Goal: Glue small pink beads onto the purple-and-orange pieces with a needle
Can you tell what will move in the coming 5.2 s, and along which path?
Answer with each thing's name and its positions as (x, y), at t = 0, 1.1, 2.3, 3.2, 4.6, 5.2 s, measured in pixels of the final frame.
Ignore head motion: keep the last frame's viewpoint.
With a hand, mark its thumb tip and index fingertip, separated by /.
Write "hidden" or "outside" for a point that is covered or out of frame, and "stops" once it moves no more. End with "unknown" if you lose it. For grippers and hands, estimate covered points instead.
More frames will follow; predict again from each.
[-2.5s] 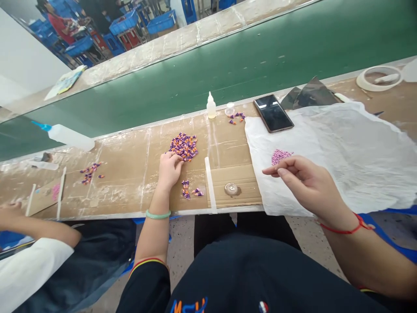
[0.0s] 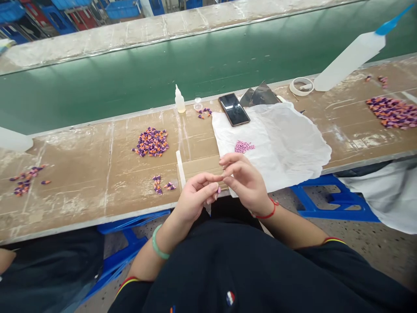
purple-and-orange piece: (218, 188) (215, 188) (182, 194) (188, 197) (188, 196) (193, 197)
left hand: (221, 184)/(220, 182) (216, 188)/(212, 192) (187, 196)/(182, 196) (193, 201)/(189, 199) (192, 198)/(190, 195) (195, 199)/(194, 200)
right hand: (222, 177)/(222, 180) (220, 186)/(223, 190) (200, 177)/(205, 182) (190, 195)/(198, 198) (199, 192)/(198, 198) (204, 196)/(205, 205)

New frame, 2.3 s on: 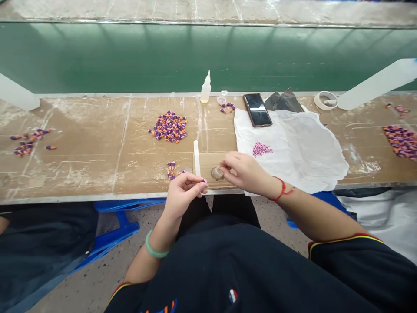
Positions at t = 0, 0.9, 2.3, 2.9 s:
purple-and-orange piece: (204, 182) (218, 185) (217, 184) (224, 185)
left hand: (211, 185)/(201, 185) (223, 189)/(217, 187) (221, 187)/(220, 183) (226, 188)/(225, 188)
right hand: (221, 169)/(225, 174) (223, 183)/(228, 188) (233, 181)/(232, 186) (235, 187)/(237, 196)

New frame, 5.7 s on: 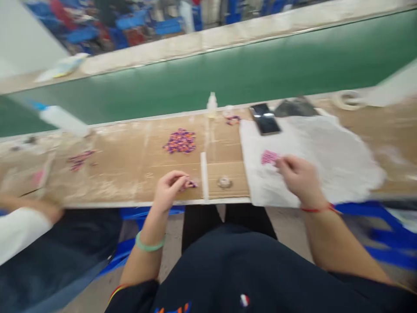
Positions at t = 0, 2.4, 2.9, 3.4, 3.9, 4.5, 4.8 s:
purple-and-orange piece: (190, 182) hidden hidden (217, 196) (215, 195) (219, 206) (207, 199)

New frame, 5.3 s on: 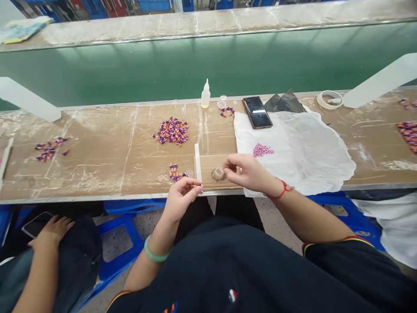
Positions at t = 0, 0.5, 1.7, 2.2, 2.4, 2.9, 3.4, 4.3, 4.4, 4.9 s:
purple-and-orange piece: (200, 186) (199, 184) (209, 189) (212, 189) (212, 189) (213, 188) (213, 188) hidden hidden hidden
left hand: (204, 186)/(200, 186) (204, 186)/(200, 187) (213, 194)/(206, 190) (216, 193)/(208, 191) (217, 193)/(210, 191) (218, 193)/(209, 191) (216, 191)/(213, 188) (167, 163)/(167, 163) (162, 148)/(163, 149) (164, 145)/(165, 145)
right hand: (224, 172)/(228, 175) (220, 169)/(227, 172) (213, 190)/(220, 193) (219, 190)/(222, 195) (219, 189)/(222, 196) (221, 189)/(223, 197) (224, 186)/(220, 191) (243, 170)/(237, 174) (244, 170)/(240, 173) (259, 166)/(255, 169)

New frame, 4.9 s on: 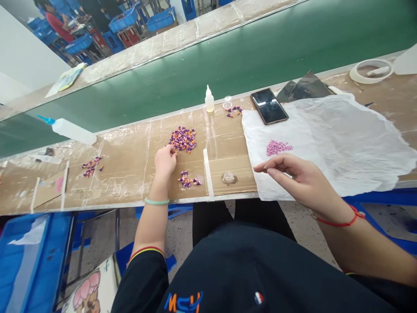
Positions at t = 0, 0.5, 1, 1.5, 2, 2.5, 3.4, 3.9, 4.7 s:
purple-and-orange piece: hidden (204, 179) (211, 188) (212, 192) (215, 194) (240, 188) (245, 188) (232, 185) (217, 190)
left hand: (174, 154)/(175, 154) (206, 181)/(204, 181) (211, 188)/(209, 188) (212, 190)/(210, 192) (215, 189)/(216, 193) (240, 186)/(240, 192) (247, 186)/(242, 191) (235, 181)/(230, 184) (222, 192)/(218, 193)
right hand: (267, 169)/(263, 171) (286, 161)/(280, 160) (277, 157)/(269, 158) (276, 158)/(271, 159) (273, 158)/(271, 161) (264, 168)/(265, 174) (255, 183)/(258, 188) (250, 180)/(253, 187) (228, 172)/(232, 177)

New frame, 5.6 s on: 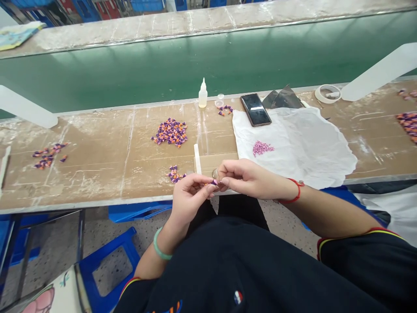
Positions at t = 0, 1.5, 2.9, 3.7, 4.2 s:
left hand: (218, 186)/(213, 184) (218, 183)/(212, 183) (180, 145)/(180, 145) unknown
right hand: (220, 183)/(227, 185) (224, 182)/(225, 186) (262, 160)/(261, 146) outside (411, 153)/(397, 147)

